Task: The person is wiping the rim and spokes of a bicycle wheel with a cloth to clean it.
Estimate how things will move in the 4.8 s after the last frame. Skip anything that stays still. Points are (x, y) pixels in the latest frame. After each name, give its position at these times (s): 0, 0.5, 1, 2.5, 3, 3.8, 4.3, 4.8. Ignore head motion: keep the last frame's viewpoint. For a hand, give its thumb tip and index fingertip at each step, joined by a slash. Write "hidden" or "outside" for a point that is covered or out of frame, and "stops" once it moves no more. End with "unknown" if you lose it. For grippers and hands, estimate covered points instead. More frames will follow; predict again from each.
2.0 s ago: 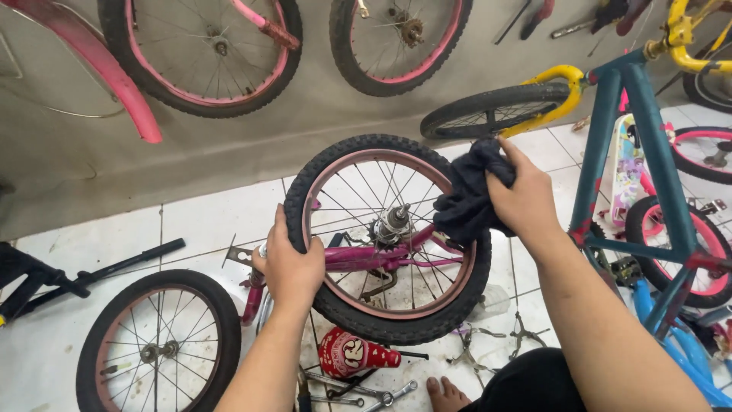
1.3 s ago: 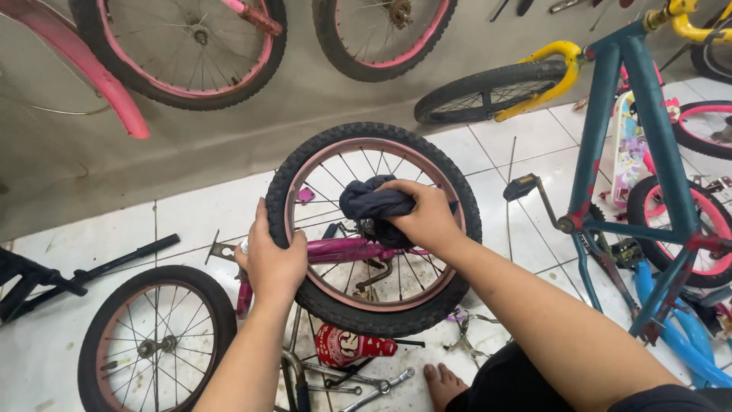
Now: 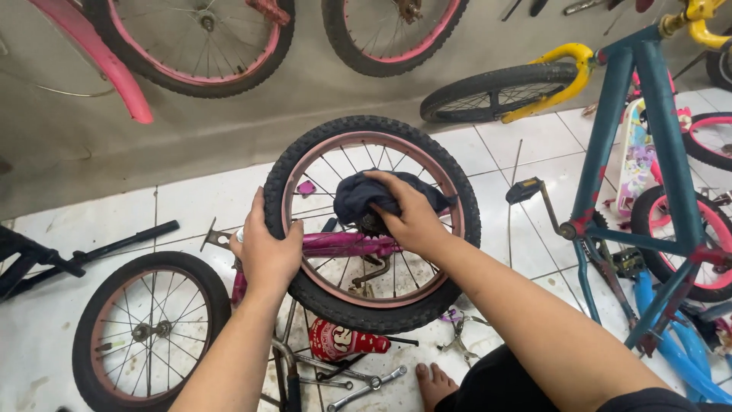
dark navy cloth: (366, 198) (436, 157) (412, 189) (444, 163) (404, 140) (457, 194) (471, 228) (469, 270)
right hand: (370, 204)/(362, 175) (460, 139)/(448, 132) (406, 205)/(400, 192) (452, 140)/(458, 122) (415, 156)/(398, 139) (473, 187)/(454, 177) (478, 218)/(467, 202) (470, 260)/(469, 245)

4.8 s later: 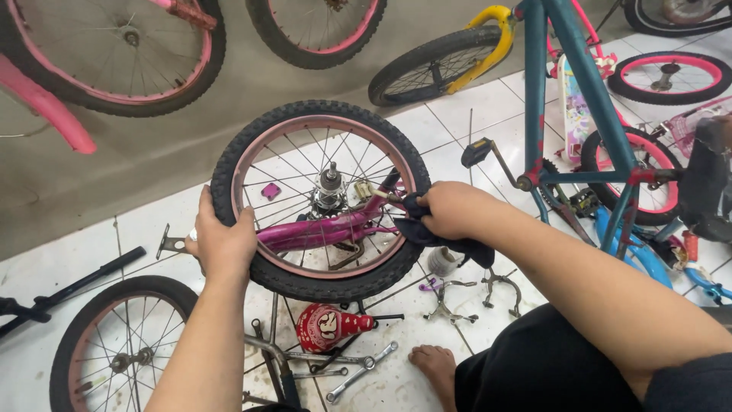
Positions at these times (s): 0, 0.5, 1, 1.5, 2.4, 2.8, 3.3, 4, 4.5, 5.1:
dark navy cloth: (429, 231) (399, 280) (285, 254) (290, 258) (257, 280) (266, 295) (264, 290) (267, 287) (259, 292) (294, 320)
pink-rimmed wheel with knobby tire and silver sprocket hub: (321, 201) (329, 199) (342, 199) (328, 201) (334, 199) (333, 199) (327, 191) (328, 193) (333, 197) (324, 197)
left hand: (245, 207)/(208, 190) (244, 204)/(210, 188) (223, 200)/(221, 186) (282, 227)/(243, 217) (216, 244)/(210, 250) (262, 264)/(240, 265) (264, 257)/(233, 260) (264, 251)/(222, 257) (267, 273)/(238, 258) (309, 296)/(292, 272)
right hand: (427, 220)/(426, 208) (363, 264)/(355, 244) (268, 218)/(252, 179) (314, 198)/(286, 169) (388, 155)/(416, 158) (395, 152)/(416, 156) (395, 148)/(410, 153) (395, 148)/(415, 137) (395, 155)/(414, 147) (438, 144)/(424, 161)

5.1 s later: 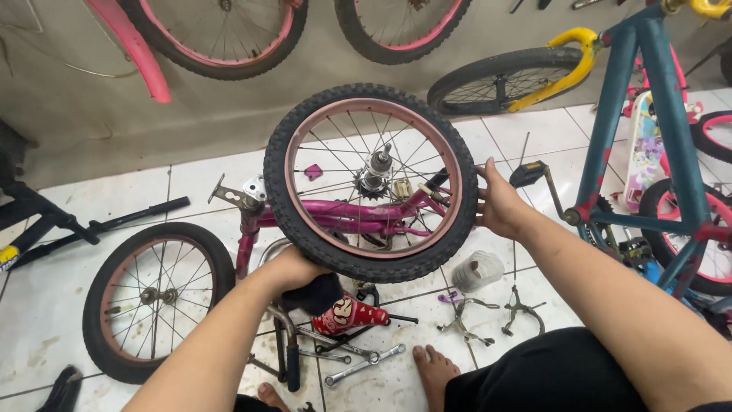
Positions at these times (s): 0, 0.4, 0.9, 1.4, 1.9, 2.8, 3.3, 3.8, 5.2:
dark navy cloth: (315, 293) (353, 238) (364, 234) (361, 232) (356, 234) (363, 227) (365, 224) (362, 226) (372, 226)
left hand: (334, 273)/(322, 248) (338, 256)/(327, 240) (314, 283)/(307, 271) (278, 288)/(275, 284) (263, 276)/(263, 280) (278, 203)/(287, 217) (326, 197)/(275, 205) (321, 199)/(272, 204) (318, 200)/(262, 199)
right hand: (497, 152)/(476, 168) (457, 236)/(453, 235) (377, 265)/(377, 259) (382, 230)/(380, 226) (369, 225)/(366, 218) (368, 200)/(367, 207) (367, 193)/(367, 206) (373, 197)/(379, 203) (378, 194)/(390, 177)

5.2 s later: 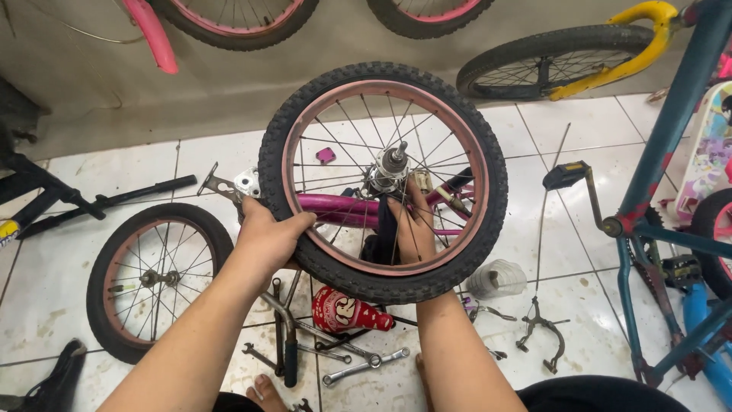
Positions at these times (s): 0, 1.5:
right hand: (391, 200)/(406, 180) (394, 200)/(409, 195)

